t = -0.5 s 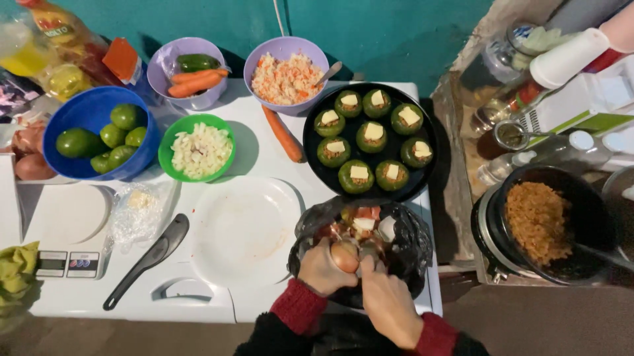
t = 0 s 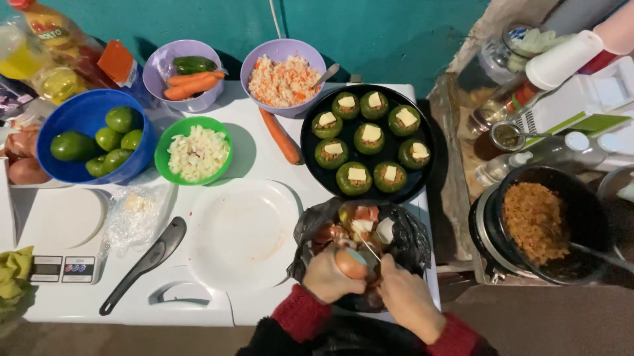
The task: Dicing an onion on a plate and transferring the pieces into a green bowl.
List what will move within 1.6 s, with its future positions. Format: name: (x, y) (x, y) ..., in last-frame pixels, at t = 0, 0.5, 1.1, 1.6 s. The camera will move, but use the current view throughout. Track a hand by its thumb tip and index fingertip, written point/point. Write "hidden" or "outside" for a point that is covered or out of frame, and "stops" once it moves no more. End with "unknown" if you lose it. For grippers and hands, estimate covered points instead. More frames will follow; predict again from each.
brown onion: (351, 263) (346, 265) (327, 252) (337, 256)
small kitchen knife: (371, 250) (367, 226) (375, 205) (367, 257)
left hand: (365, 289)/(353, 251) (359, 290)/(355, 248) (338, 280)/(326, 232) (350, 275)/(339, 234)
right hand: (378, 285)/(385, 257) (367, 243)/(358, 229) (361, 237)/(376, 216) (372, 267)/(372, 262)

